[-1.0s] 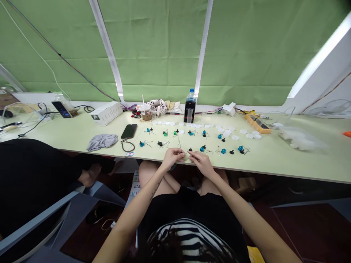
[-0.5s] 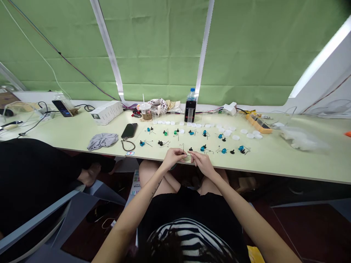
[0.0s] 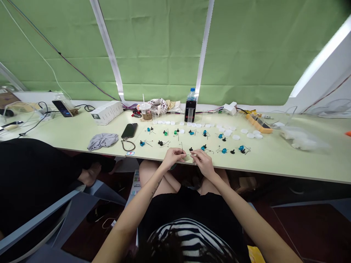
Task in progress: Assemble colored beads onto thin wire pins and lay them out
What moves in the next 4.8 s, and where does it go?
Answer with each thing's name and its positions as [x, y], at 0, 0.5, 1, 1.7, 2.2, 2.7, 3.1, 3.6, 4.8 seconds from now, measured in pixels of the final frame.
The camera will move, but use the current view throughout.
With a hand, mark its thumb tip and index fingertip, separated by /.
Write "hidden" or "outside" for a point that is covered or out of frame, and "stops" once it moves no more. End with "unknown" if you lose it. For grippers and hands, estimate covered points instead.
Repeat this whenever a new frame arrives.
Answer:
thin wire pin with dark bead: [182, 149] [182, 150] [183, 149] [182, 149] [181, 149] [182, 149] [178, 146] [178, 142] [182, 148]
left hand: [187, 156]/[186, 155] [188, 158]/[187, 155] [188, 156]/[187, 155] [188, 155]/[186, 154] [187, 154]/[186, 154] [187, 155]/[187, 154] [182, 149]/[183, 146] [177, 140]/[179, 138] [182, 149]/[182, 147]
right hand: [194, 156]/[190, 153] [193, 156]/[189, 156] [192, 156]/[188, 154] [193, 157]/[189, 154] [192, 158]/[188, 152] [191, 156]/[188, 154] [194, 153]/[193, 154] [191, 149]/[192, 147] [194, 150]/[188, 144]

